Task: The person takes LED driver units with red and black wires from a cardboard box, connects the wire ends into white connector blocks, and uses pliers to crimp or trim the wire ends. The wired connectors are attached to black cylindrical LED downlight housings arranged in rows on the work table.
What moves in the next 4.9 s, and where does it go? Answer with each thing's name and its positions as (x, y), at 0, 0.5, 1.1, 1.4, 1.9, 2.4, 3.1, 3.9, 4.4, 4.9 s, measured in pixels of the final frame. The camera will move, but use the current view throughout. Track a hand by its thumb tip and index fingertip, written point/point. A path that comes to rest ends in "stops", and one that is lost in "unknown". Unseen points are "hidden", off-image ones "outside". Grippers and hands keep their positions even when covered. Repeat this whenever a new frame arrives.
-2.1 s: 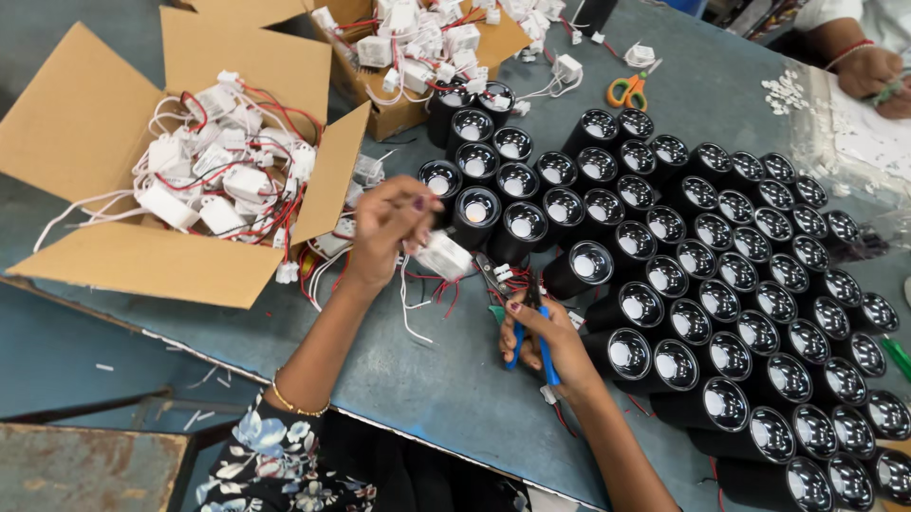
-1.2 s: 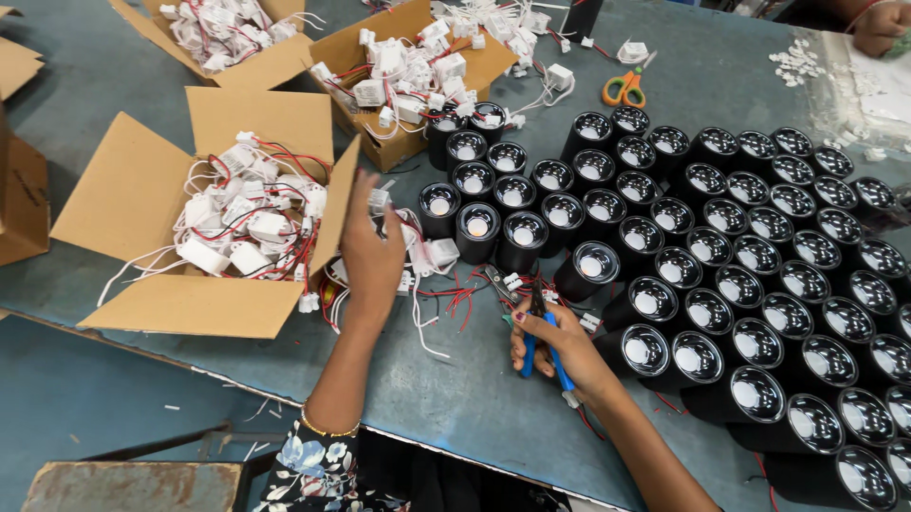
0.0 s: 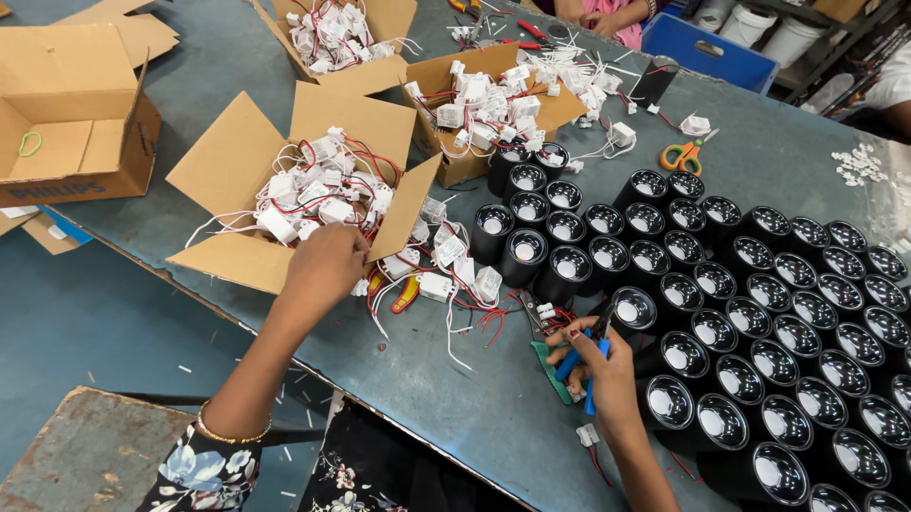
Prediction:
blue-handled pliers: (591, 346) (590, 349) (593, 348) (594, 346) (566, 376) (597, 366) (576, 375) (574, 366) stops
white LED driver with wires: hidden hidden (369, 188) (390, 198) (515, 360) (511, 355) (506, 332) stops
left hand: (360, 254)/(360, 254) (349, 254)/(360, 255) (317, 111)/(324, 105) (379, 134)/(387, 132) (568, 307)/(566, 312) (554, 341)/(562, 345) (553, 326)/(556, 337) (556, 326)/(566, 334) (568, 305)/(567, 339) (562, 322)/(568, 333)
right hand: (574, 330)/(567, 335) (573, 334)/(566, 335) (576, 332)/(567, 333) (576, 330)/(568, 333) (548, 363)/(530, 356) (580, 337)/(571, 342) (559, 352)/(547, 368) (557, 353)/(544, 365) (560, 352)/(560, 373) (558, 354)/(558, 371)

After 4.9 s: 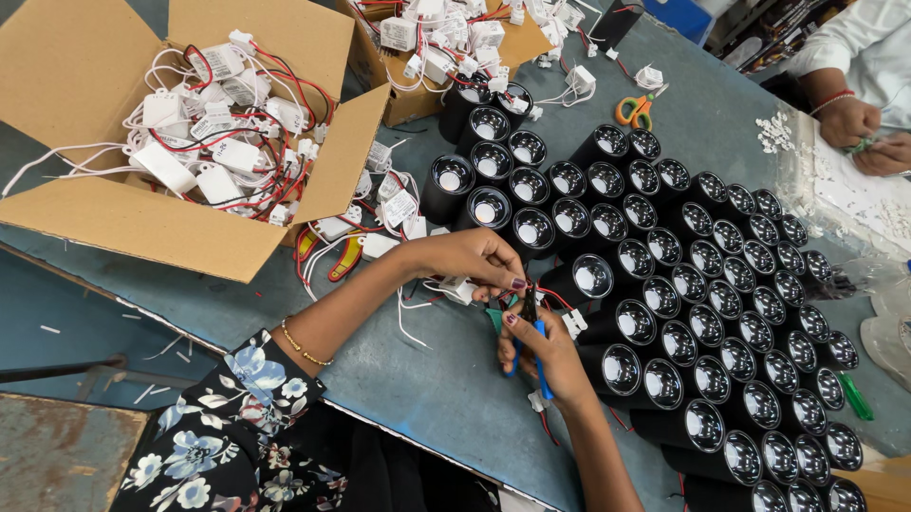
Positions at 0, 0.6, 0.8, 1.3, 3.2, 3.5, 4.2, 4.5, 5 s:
blue-handled pliers: (530, 330) (526, 331) (526, 332) (532, 332) (538, 329) (533, 326) (530, 330) (538, 329) (485, 373)
left hand: (515, 283)/(518, 293) (515, 285)/(522, 291) (515, 285)/(521, 291) (518, 278)/(520, 295) (519, 505)/(554, 472) unknown
right hand: (510, 316)/(508, 332) (506, 318)/(497, 327) (509, 319)/(505, 332) (515, 316)/(525, 347) (525, 292)/(515, 304) (522, 294)/(511, 301) (514, 298)/(506, 311) (524, 300)/(514, 305) (448, 362)/(452, 347)

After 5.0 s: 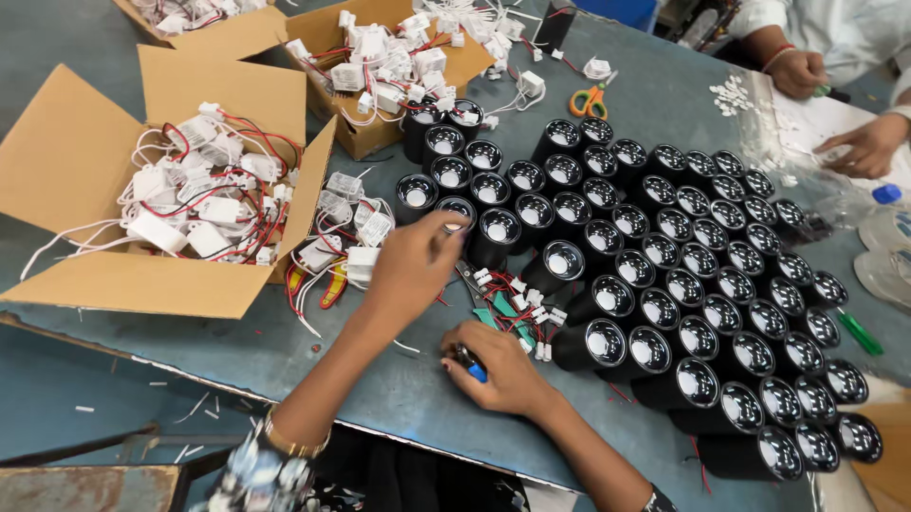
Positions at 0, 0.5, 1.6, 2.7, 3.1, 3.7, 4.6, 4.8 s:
blue-handled pliers: (470, 363) (553, 351) stops
bunch of white connector blocks: hidden hidden (547, 404) (580, 385) (582, 385) (577, 376) (621, 371) (591, 388)
left hand: (458, 236)/(460, 219) (518, 270)/(529, 263) (545, 311)/(548, 309) (553, 366)/(552, 373) (552, 364)/(552, 371) (548, 347)/(545, 352) (546, 344)/(541, 347) (545, 325)/(537, 324)
right hand: (450, 366)/(450, 351) (518, 397)/(499, 371) (540, 416)/(550, 386) (584, 395)/(586, 380) (576, 390)/(581, 380) (570, 382)/(577, 366) (613, 369)/(613, 363) (587, 384)/(585, 374)

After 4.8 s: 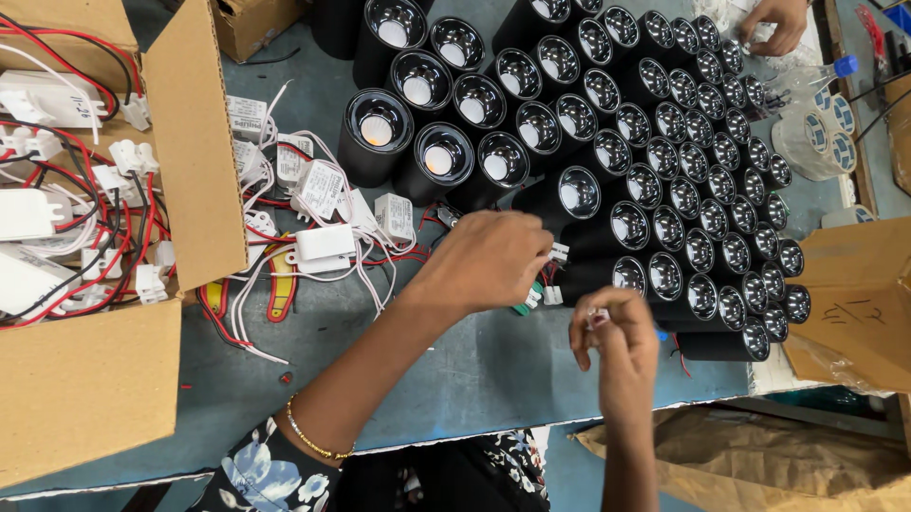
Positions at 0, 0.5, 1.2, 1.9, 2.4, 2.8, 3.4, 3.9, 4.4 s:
bunch of white connector blocks: (599, 317) (568, 322) (562, 310) (605, 317) (566, 332) (574, 302) (594, 327) (581, 327) (567, 318)
left hand: (547, 261)/(534, 260) (543, 280)/(536, 276) (539, 301)/(537, 298) (544, 280)/(540, 280) (551, 252)/(527, 256) (553, 290)/(555, 281) (550, 295)/(548, 292) (556, 279)/(562, 283) (552, 256)/(548, 258)
right hand: (594, 314)/(590, 303) (533, 316)/(546, 294) (570, 312)/(555, 323) (610, 308)/(595, 314) (550, 311)/(565, 285) (590, 302)/(564, 293) (578, 305)/(562, 307) stops

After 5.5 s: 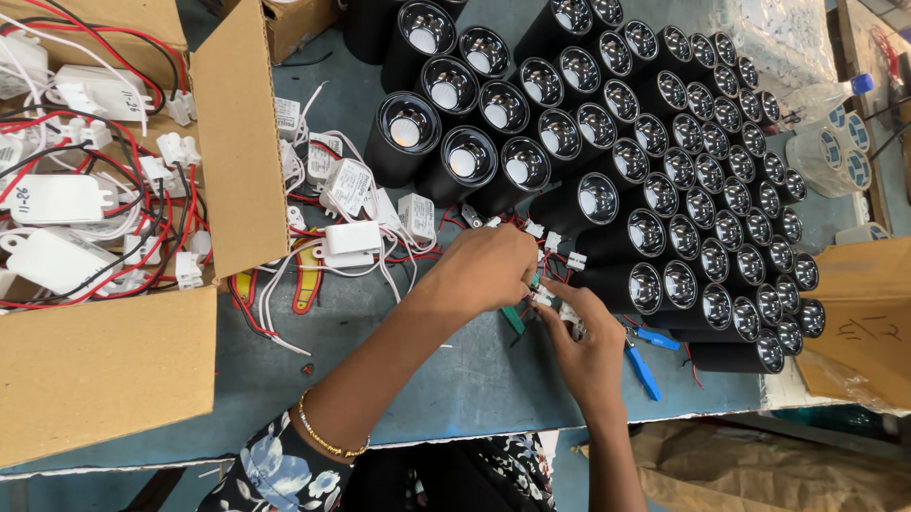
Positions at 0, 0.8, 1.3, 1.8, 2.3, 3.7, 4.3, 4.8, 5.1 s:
bunch of white connector blocks: (571, 316) (571, 305) (589, 311) (590, 326) (572, 318) (575, 305) (578, 330) (563, 323) (583, 320)
left hand: (516, 288)/(517, 285) (531, 293)/(531, 297) (520, 286)/(523, 292) (525, 247)/(531, 245) (558, 272)/(567, 264) (551, 278)/(559, 278) (521, 239)/(522, 230) (558, 265)/(560, 256) (581, 301)/(593, 282)
right hand: (541, 307)/(550, 282) (578, 300)/(562, 285) (566, 307)/(569, 286) (608, 302)/(593, 313) (598, 285)/(557, 294) (572, 298)/(562, 288) (581, 293)/(570, 299) (582, 285)/(544, 292) (603, 288)/(577, 292)

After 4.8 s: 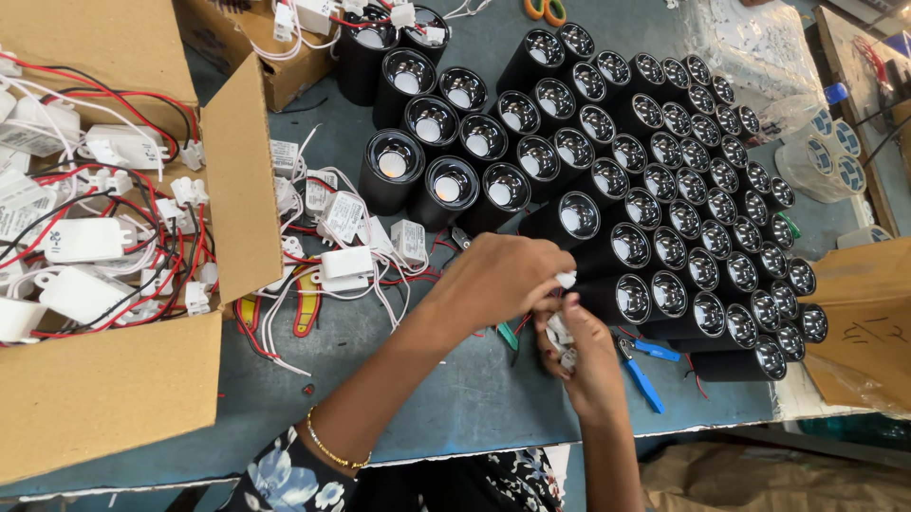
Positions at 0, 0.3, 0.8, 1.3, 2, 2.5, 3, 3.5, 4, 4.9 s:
bunch of white connector blocks: (561, 338) (579, 334) (572, 337) (565, 329) (574, 320) (587, 319) (572, 328) (582, 308) (571, 310) (576, 300)
left hand: (550, 281)/(552, 272) (573, 314)/(583, 295) (546, 309)/(542, 304) (544, 299)/(540, 293) (538, 297)/(533, 291) (544, 291)/(537, 281) (556, 284)/(553, 275) (543, 277)/(553, 264) (549, 278)/(555, 264) (564, 271)/(561, 265)
right hand: (576, 300)/(541, 308) (597, 302)/(573, 307) (584, 311)/(563, 318) (578, 305)/(560, 308) (554, 313)/(554, 307) (563, 303)/(569, 300) (582, 305)/(562, 303) (570, 294)/(564, 293) (574, 294)/(562, 294) (587, 292)/(572, 285)

